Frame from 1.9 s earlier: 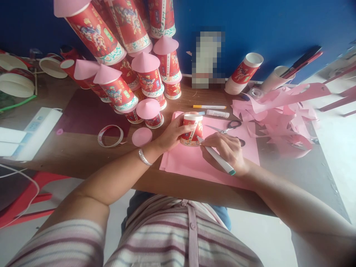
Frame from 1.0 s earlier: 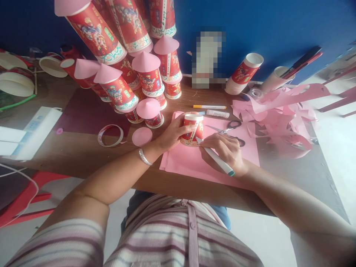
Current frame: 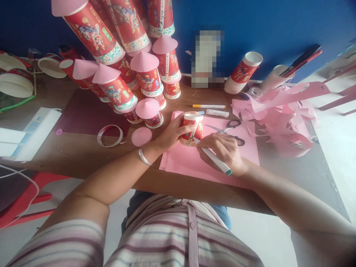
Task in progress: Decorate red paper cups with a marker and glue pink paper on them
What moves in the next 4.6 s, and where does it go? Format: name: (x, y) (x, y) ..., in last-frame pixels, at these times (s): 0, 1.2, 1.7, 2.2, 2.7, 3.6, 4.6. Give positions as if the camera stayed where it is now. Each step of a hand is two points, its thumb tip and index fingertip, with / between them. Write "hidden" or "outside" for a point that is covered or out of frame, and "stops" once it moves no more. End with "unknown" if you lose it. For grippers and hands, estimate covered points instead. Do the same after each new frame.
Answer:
red patterned paper cup: (192, 130) (191, 128) (192, 129) (192, 129) (192, 129) (190, 125) (186, 125)
white marker with teal end: (214, 158) (218, 164) (217, 161) (216, 160) (217, 160) (217, 158) (225, 148)
left hand: (197, 126)/(198, 116) (195, 124)/(198, 119) (196, 125)/(198, 115) (197, 126)/(198, 116) (196, 125)/(198, 115) (190, 118)/(193, 110) (184, 117)/(191, 116)
right hand: (201, 143)/(196, 148) (202, 149)/(201, 157) (202, 145)/(201, 152) (202, 144)/(200, 151) (202, 147)/(198, 150) (198, 149)/(198, 152) (205, 140)/(207, 141)

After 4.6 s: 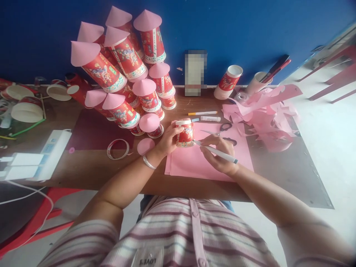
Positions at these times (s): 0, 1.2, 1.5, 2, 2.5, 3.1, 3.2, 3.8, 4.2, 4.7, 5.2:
left hand: (182, 128)/(187, 125) (188, 129)/(191, 121) stops
right hand: (201, 146)/(202, 147) (199, 142)/(199, 144) (198, 143)/(198, 144) (198, 143)/(197, 145) (198, 143)/(196, 145) (198, 143)/(196, 143) (198, 142)/(197, 144) (199, 142)/(199, 144) (198, 145)/(198, 148) (198, 143)/(197, 145) (198, 142)/(197, 144)

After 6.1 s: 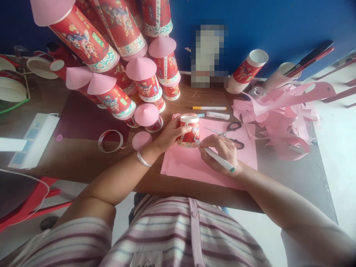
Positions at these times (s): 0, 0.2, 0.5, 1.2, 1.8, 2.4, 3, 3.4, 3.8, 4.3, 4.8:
white marker with teal end: (216, 156) (216, 156) (215, 157) (216, 158) (221, 158) (219, 158) (221, 159) (217, 165) (219, 167) (215, 168) (221, 161)
right hand: (202, 144)/(200, 149) (201, 145)/(200, 149) (200, 144)/(198, 148) (202, 146)/(201, 151) (205, 145)/(204, 149) (204, 146)/(203, 150) (203, 150)/(203, 153) (199, 157)/(199, 161) (200, 159)/(201, 162) (197, 159)/(198, 163) (204, 150)/(204, 152)

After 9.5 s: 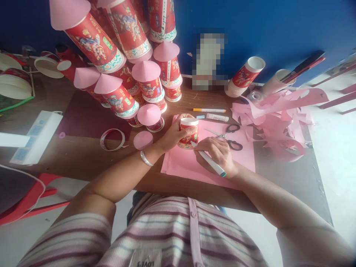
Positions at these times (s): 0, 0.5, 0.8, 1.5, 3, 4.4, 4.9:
left hand: (197, 129)/(192, 121) (196, 129)/(192, 121) (196, 127)/(192, 121) (190, 121)/(194, 114) (197, 126)/(196, 119) stops
right hand: (198, 147)/(195, 151) (201, 147)/(198, 153) (201, 148)/(199, 154) (195, 155)/(195, 162) (199, 144)/(195, 149) stops

